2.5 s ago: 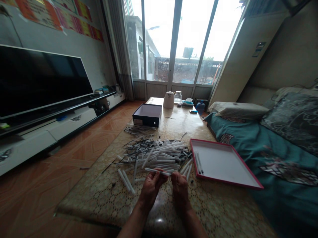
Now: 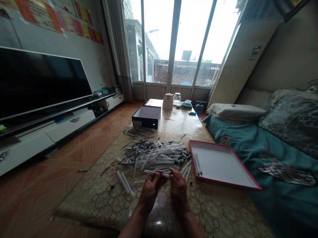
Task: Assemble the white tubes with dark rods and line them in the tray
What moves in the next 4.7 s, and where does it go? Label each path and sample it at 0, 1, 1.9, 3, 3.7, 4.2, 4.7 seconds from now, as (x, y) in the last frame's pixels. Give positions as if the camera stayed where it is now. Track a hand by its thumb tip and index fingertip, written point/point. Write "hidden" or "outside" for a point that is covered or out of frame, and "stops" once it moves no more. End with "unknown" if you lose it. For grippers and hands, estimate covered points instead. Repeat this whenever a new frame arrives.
white pen tube: (158, 173) (185, 164) (158, 174) (159, 180) (203, 156) (198, 163) (199, 164)
left hand: (161, 174)/(162, 173) (178, 158)/(180, 158) (149, 167)/(149, 166) (152, 173)/(154, 174) (149, 172)/(148, 166) (148, 172)/(149, 167) (149, 172)/(152, 169)
right hand: (172, 176)/(169, 170) (185, 173)/(183, 171) (167, 180)/(165, 182) (164, 184)/(164, 192) (205, 158)/(203, 160) (202, 161)/(200, 162) (190, 183)/(185, 177)

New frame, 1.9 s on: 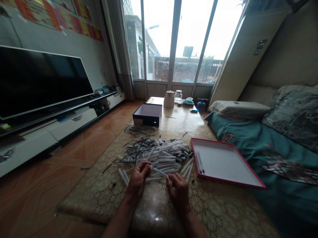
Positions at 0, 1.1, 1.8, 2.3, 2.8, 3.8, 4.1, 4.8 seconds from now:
white pen tube: (159, 172) (160, 178) (205, 154) (200, 161) stops
left hand: (150, 165)/(150, 164) (153, 171)/(155, 172) (150, 170)/(149, 164) (150, 170)/(150, 165) (150, 170)/(153, 167) (153, 170)/(155, 169) (155, 171)/(156, 169) (143, 156)/(139, 150)
right hand: (168, 179)/(166, 180) (165, 182)/(166, 190) (207, 156)/(205, 158) (204, 159)/(202, 160) (191, 181)/(187, 175) (176, 154)/(182, 150) (175, 155)/(182, 151) (181, 150)/(181, 153)

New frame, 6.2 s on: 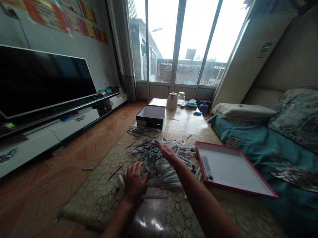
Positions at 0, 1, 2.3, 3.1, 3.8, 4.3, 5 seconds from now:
white pen tube: hidden hidden hidden hidden (148, 171) (152, 178) (152, 177)
thin dark rod: hidden hidden hidden hidden hidden (186, 160) (181, 179)
left hand: (149, 170)/(143, 162) (153, 179)/(154, 175) (149, 175)/(150, 171) (159, 182)/(164, 182) (149, 172)/(151, 169) (152, 177)/(153, 175) (155, 180)/(160, 176)

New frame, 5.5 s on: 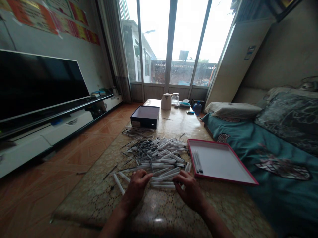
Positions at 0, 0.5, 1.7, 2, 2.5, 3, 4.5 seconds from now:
white pen tube: (149, 177) (159, 180) (155, 178) (156, 178) (153, 174) (156, 178) (159, 183)
left hand: (146, 179)/(154, 176) (160, 188)/(166, 184) (154, 183)/(159, 178) (154, 184)/(160, 178) (150, 181)/(155, 174) (152, 185)/(158, 180) (153, 188)/(161, 179)
right hand: (177, 182)/(173, 183) (171, 178)/(166, 171) (177, 173)/(175, 171) (174, 178)/(173, 176) (172, 175)/(170, 174) (170, 181)/(170, 179) (169, 184)/(167, 186)

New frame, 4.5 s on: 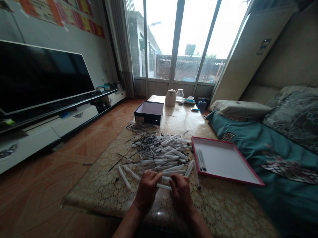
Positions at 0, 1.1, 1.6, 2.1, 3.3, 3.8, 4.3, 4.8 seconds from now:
white pen tube: (162, 177) (158, 176) (159, 177) (158, 176) (159, 176) (166, 169) (169, 168) (169, 168)
left hand: (157, 182)/(164, 174) (154, 174)/(153, 173) (154, 174)/(153, 173) (154, 174)/(153, 173) (154, 174)/(154, 173) (159, 166)/(157, 163) (153, 147)/(154, 147) (154, 144)/(154, 145)
right hand: (172, 179)/(169, 181) (172, 180)/(170, 185) (173, 179)/(171, 186) (174, 178)/(171, 184) (173, 178)/(170, 182) (175, 177)/(171, 176) stops

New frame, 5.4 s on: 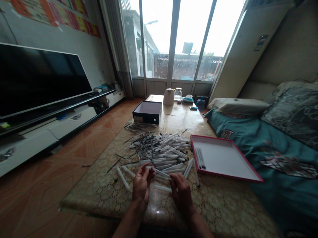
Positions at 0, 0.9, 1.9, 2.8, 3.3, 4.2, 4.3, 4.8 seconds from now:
white pen tube: (161, 173) (160, 177) (199, 150) (206, 158) stops
white pen tube: hidden (167, 190) (167, 190) (164, 184) (160, 185) (163, 170) (163, 168) (165, 168)
left hand: (150, 166)/(148, 164) (153, 169)/(154, 169) (167, 191)/(168, 187) (159, 184)/(163, 182) (158, 183)/(162, 184) (153, 144)/(142, 133) (155, 146)/(146, 133) (153, 146)/(151, 140)
right hand: (172, 180)/(168, 178) (167, 183)/(168, 189) (202, 157)/(201, 157) (189, 160)/(186, 157) (170, 184)/(167, 183) (169, 181)/(168, 183) stops

